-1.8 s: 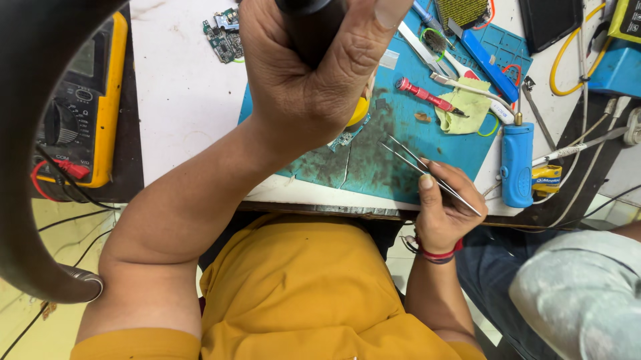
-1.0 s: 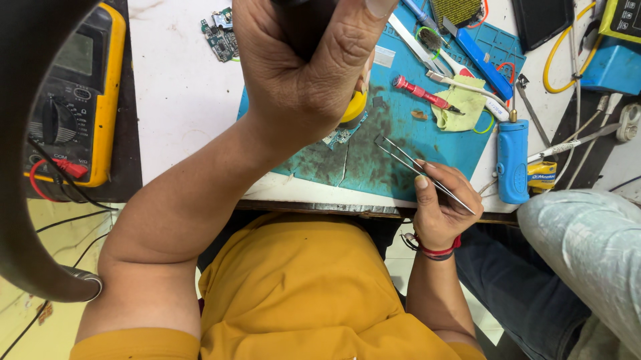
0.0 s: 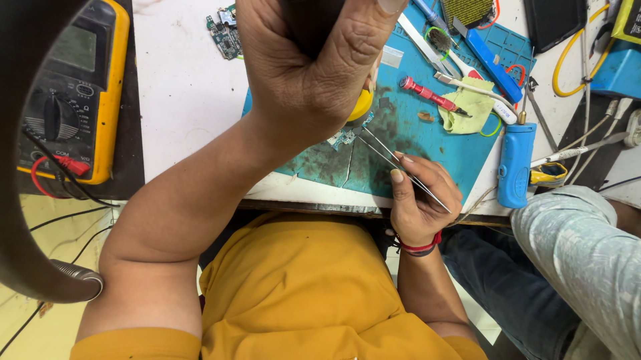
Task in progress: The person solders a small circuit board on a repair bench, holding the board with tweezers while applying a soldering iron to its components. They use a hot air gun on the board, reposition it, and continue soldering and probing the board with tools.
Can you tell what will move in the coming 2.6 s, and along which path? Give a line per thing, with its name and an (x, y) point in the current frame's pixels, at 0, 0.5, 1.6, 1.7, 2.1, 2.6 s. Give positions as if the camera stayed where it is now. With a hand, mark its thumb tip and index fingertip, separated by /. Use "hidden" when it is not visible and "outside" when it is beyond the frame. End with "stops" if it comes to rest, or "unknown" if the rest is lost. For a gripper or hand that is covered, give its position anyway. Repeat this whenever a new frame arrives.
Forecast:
metal tweezers: (405, 171) (404, 168) (407, 170) (407, 170) (416, 171) (420, 205)
left hand: outside/(392, 26) (385, 5)/(389, 32) (389, 11)/(398, 28) (389, 13)/(398, 28) outside/(391, 27) unknown
right hand: (394, 166)/(404, 157) (392, 165)/(403, 156) (395, 167)/(406, 158) (395, 167)/(406, 158) (406, 168)/(418, 159) (412, 200)/(421, 193)

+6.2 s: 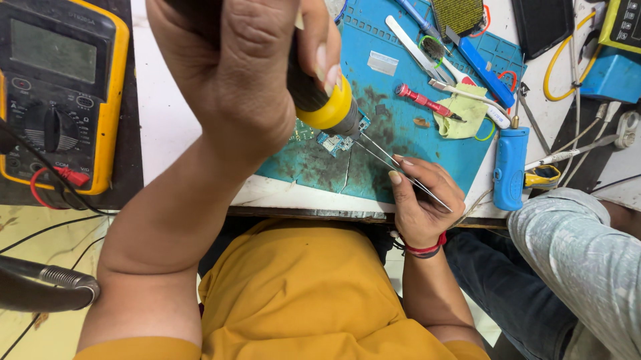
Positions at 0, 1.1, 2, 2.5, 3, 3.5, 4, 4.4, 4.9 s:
black and yellow hot air gun: (301, 80) (248, 64) outside outside outside (194, 4) outside outside (186, 2)
metal tweezers: (405, 173) (396, 172) (384, 174) (370, 172) (371, 171) stops
left hand: outside/(293, 40) outside/(229, 2) outside/(253, 27) outside/(269, 33) outside/(265, 41) outside/(274, 45) outside/(267, 43) outside/(267, 47) outside/(268, 55)
right hand: (392, 170)/(402, 162) (383, 168)/(393, 160) (372, 167)/(381, 162) (356, 165)/(366, 161) (358, 165)/(366, 161) (358, 166)/(368, 162) stops

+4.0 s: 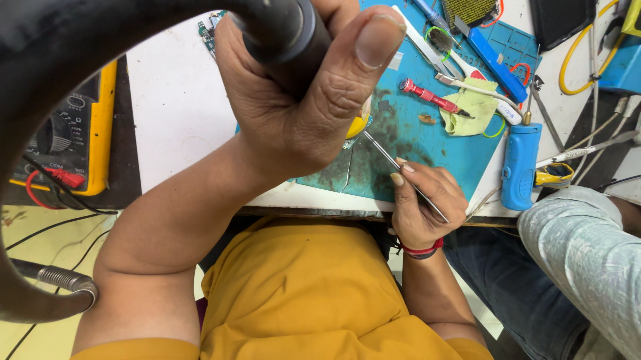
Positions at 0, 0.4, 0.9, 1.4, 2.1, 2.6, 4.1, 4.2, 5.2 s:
left hand: (379, 49)/(353, 87) (382, 53)/(352, 89) (387, 50)/(351, 94) (385, 52)/(362, 85) (378, 58)/(358, 89) (381, 55)/(355, 95) (388, 39)/(349, 93) stops

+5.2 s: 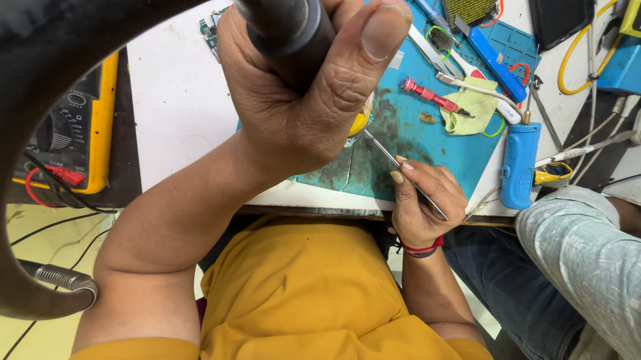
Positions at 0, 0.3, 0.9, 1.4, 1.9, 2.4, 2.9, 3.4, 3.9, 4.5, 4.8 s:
black and yellow hot air gun: (301, 55) (300, 55) (302, 58) (298, 58) (297, 58) (298, 56) (298, 52) (304, 30) (358, 12) (360, 61) (359, 63)
left hand: (386, 29)/(350, 88) (388, 30)/(351, 88) (389, 32)/(349, 88) (385, 29)/(350, 90) (380, 30)/(348, 86) (385, 26)/(349, 86) (372, 32)/(352, 70) (374, 20)/(338, 44) (428, 9)/(366, 47) (429, 81)/(376, 71) (429, 84)/(379, 73)

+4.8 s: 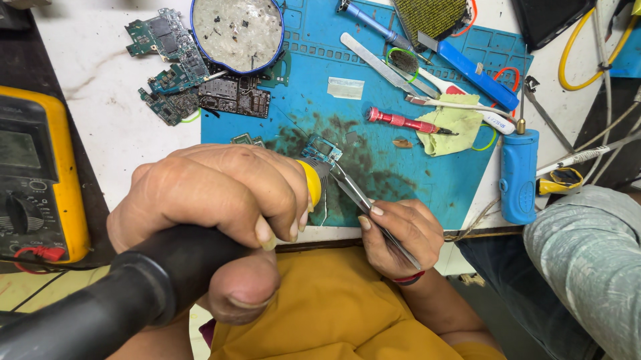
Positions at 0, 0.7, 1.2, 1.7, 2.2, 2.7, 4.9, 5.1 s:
black and yellow hot air gun: (192, 258) (157, 277) (144, 292) outside outside outside outside outside
metal tweezers: (377, 217) (376, 219) (384, 221) (379, 232) (382, 234) (392, 228) outside outside
left hand: (260, 291)/(253, 219) (243, 292)/(236, 228) (236, 300)/(229, 243) outside/(107, 265) outside/(111, 287) outside outside outside
right hand: (364, 212)/(376, 209) (365, 214)/(376, 212) (374, 215)/(386, 210) (369, 227)/(382, 221) (377, 230)/(388, 225) (387, 229)/(397, 221) unknown

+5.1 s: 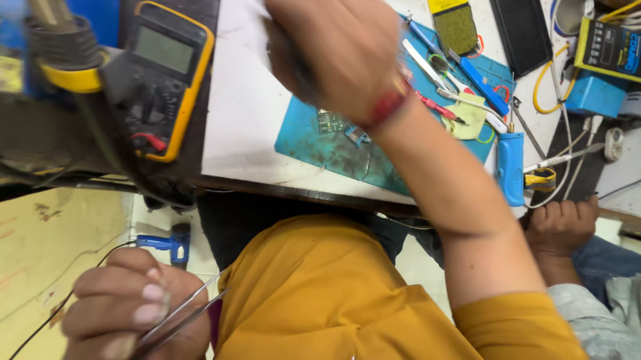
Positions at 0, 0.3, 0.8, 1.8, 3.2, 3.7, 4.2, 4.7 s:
metal tweezers: (170, 322) (247, 178) (304, 169) (312, 251) hidden hidden hidden (265, 276)
black soldering iron: (295, 60) (509, 154) (523, 161) (384, 147) (408, 231) (277, 215) (316, 180) (534, 177)
left hand: (172, 328)/(140, 315) (303, 182)/(295, 166) (339, 178)/(335, 166) (328, 268)/(325, 259) (291, 297)/(293, 296) (191, 240)/(189, 234) (97, 260)/(88, 268) (308, 268)/(318, 246)
right hand: (317, 44)/(297, 23) (486, 200)/(507, 177) (536, 204)/(533, 177) (334, 179)/(373, 160) (300, 200)/(369, 251) (248, 224)/(252, 233) (261, 197)/(292, 198) (539, 177)/(530, 160)

